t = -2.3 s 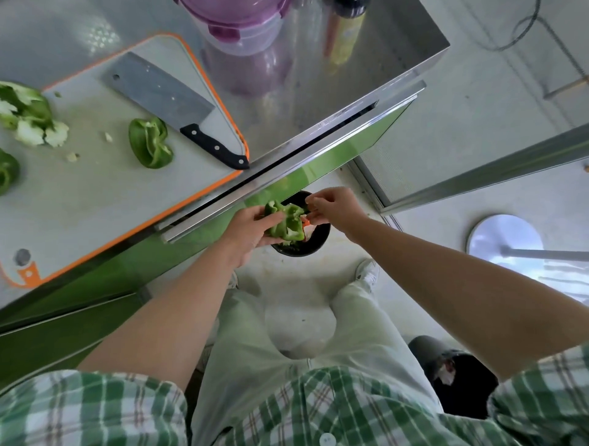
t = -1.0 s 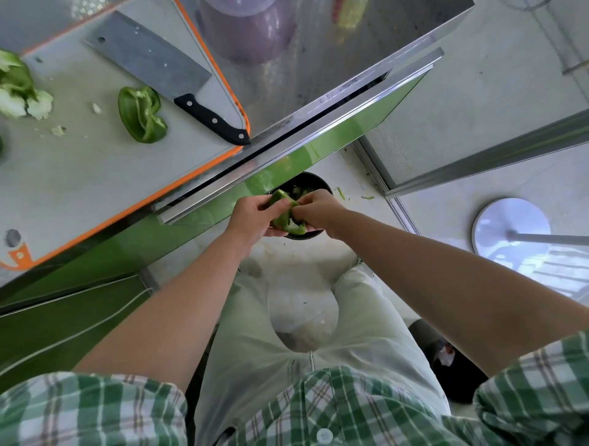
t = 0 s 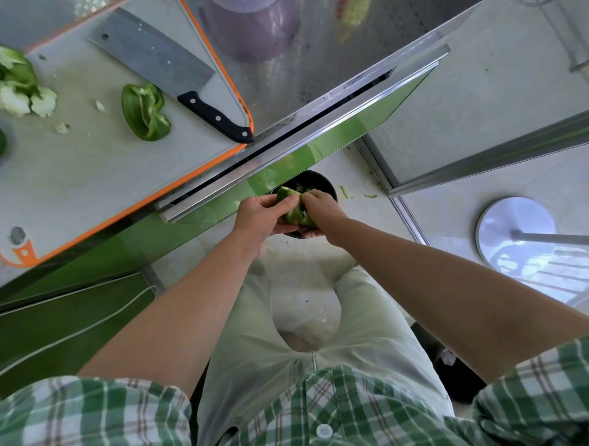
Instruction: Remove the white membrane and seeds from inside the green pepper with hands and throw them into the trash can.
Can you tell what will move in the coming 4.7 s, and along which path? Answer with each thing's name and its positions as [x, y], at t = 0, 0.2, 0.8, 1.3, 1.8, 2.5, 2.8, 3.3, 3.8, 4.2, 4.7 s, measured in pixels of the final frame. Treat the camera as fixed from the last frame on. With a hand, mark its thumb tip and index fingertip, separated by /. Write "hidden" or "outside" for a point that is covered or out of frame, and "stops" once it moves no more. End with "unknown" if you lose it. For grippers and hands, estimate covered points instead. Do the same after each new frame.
green pepper piece: [294, 208] [293, 209] [291, 216] [288, 215] [289, 221] [284, 218] [283, 211] [281, 210] [282, 210] [283, 219] [284, 214]
left hand: [298, 199]/[296, 200] [297, 201]/[294, 203] [294, 210]/[289, 206] [291, 207]/[289, 205] [294, 213]/[296, 201] [285, 204]/[281, 196] [284, 215]/[278, 199] [284, 219]/[276, 197] [284, 218]/[281, 203] [283, 222]/[282, 208] [280, 217]/[284, 202]
right hand: [305, 201]/[296, 206] [302, 206]/[292, 214] [306, 210]/[296, 215] [297, 217]/[291, 222] [301, 227]/[297, 224] [299, 221]/[295, 216] [293, 207]/[293, 212] [290, 202]/[297, 207] [306, 200]/[292, 198] [288, 207]/[292, 204] [311, 194]/[307, 192]

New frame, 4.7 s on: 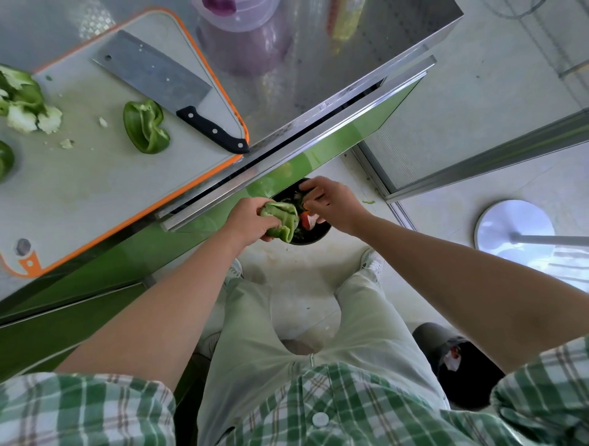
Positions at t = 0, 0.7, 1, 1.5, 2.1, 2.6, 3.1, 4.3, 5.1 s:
green pepper piece: [281, 221] [278, 215] [284, 218] [288, 196] [301, 188] [299, 187] [314, 177] [329, 179] [301, 187]
left hand: [277, 224]/[281, 210] [278, 219]/[272, 190] [279, 220]/[274, 200] [282, 205]/[282, 205] [294, 191]/[291, 196] [289, 185]/[291, 189] [282, 197]/[287, 205] [308, 173]/[297, 189] [296, 187]/[299, 182]
right hand: [306, 201]/[303, 199] [289, 208]/[292, 198] [289, 205]/[287, 201] [306, 195]/[295, 182] [312, 200]/[311, 189] [310, 202]/[303, 194] [325, 195]/[319, 183] [337, 194]/[336, 188] [343, 185]/[326, 175]

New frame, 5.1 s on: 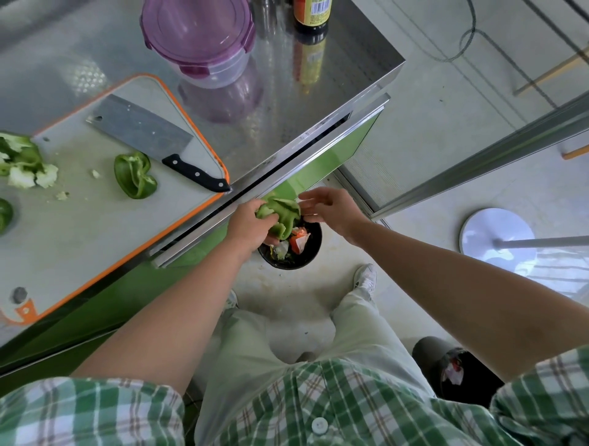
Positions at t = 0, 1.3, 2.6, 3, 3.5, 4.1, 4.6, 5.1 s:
green pepper piece: [280, 216] [264, 206] [269, 202] [265, 208] [252, 206] [140, 200] [84, 228] [84, 234]
left hand: [276, 217]/[278, 212] [270, 197]/[260, 210] [274, 192]/[267, 203] [265, 195]/[270, 200] [251, 196]/[250, 201] [128, 199]/[134, 204] [59, 226]/[36, 217] outside
right hand: [318, 211]/[302, 203] [298, 211]/[298, 206] [293, 209]/[285, 198] [270, 199]/[275, 198] [270, 192]/[263, 193] [210, 175]/[192, 179] [123, 156]/[126, 153] [102, 154]/[104, 148]

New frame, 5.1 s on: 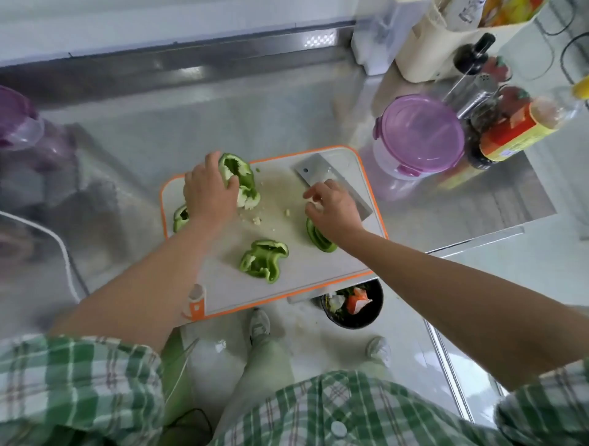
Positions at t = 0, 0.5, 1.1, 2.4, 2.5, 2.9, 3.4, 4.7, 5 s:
green pepper piece with white membrane: [237, 175] [230, 183] [228, 181] [247, 188] [254, 187] [344, 207] [435, 286] [407, 321] [401, 319]
white pepper core clump: [247, 199] [246, 202] [253, 186] [288, 211] [297, 211] [403, 225] [449, 314] hidden hidden
left hand: [231, 176]/[215, 154] [215, 176]/[211, 167] [209, 171]/[205, 167] [229, 185]/[225, 178] [236, 186]/[235, 179] [327, 201]/[336, 202] [425, 281]/[438, 288] [409, 311]/[417, 325] [406, 306]/[412, 320]
right hand: [309, 204]/[308, 198] [229, 208]/[257, 186] [249, 190]/[254, 189] [288, 198]/[278, 207] [296, 199]/[286, 210] [403, 214]/[395, 221] [447, 300]/[441, 307] [420, 319]/[415, 310] [415, 308]/[412, 310]

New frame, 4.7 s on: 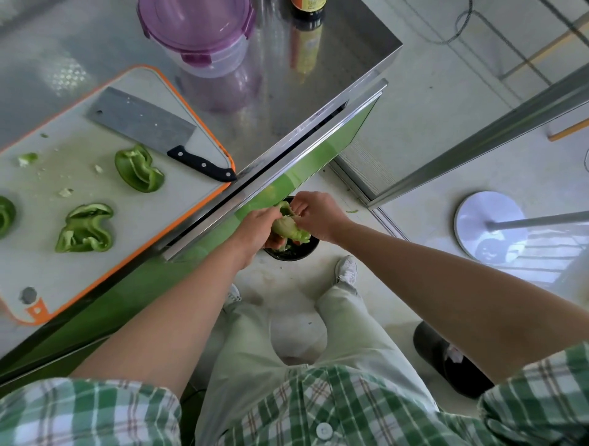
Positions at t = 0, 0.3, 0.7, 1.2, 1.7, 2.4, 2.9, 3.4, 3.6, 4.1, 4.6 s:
green pepper piece with white membrane: [290, 225] [285, 226] [282, 228] [283, 229] [279, 224] [284, 219] [281, 220] [278, 224] [278, 224] [280, 219] [282, 219]
left hand: [278, 214]/[287, 224] [275, 210]/[282, 222] [269, 213]/[279, 222] [272, 214]/[283, 226] [266, 214]/[277, 219] [273, 213]/[283, 213] [269, 212]/[280, 211] [266, 215]/[274, 215] [266, 214]/[274, 212] [280, 203]/[274, 203] [281, 223]/[274, 212]
right hand: [296, 217]/[291, 210] [290, 209]/[290, 212] [296, 212]/[296, 214] [289, 214]/[287, 214] [294, 209]/[293, 211] [298, 208]/[300, 209] [289, 212]/[291, 213] [309, 211]/[304, 212] [312, 208]/[309, 217] [286, 214]/[284, 206] [282, 220]/[274, 197]

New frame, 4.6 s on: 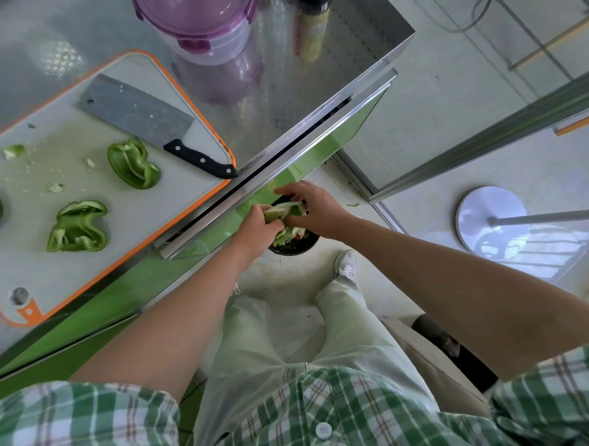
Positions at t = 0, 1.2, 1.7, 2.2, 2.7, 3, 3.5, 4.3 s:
green pepper piece with white membrane: [284, 217] [276, 224] [275, 222] [269, 216] [263, 217] [267, 217] [275, 221] [277, 218]
left hand: [283, 221]/[276, 209] [277, 223]/[271, 229] [278, 229]/[273, 219] [272, 223]/[268, 214] [266, 225]/[263, 213] [272, 224]/[270, 216] [267, 220]/[279, 223] [272, 217]/[281, 218]
right hand: [284, 219]/[276, 194] [287, 215]/[293, 220] [283, 231]/[292, 224] [284, 222]/[289, 220] [303, 216]/[308, 212] [302, 214]/[310, 211] [275, 231]/[289, 221] [290, 220]/[292, 211]

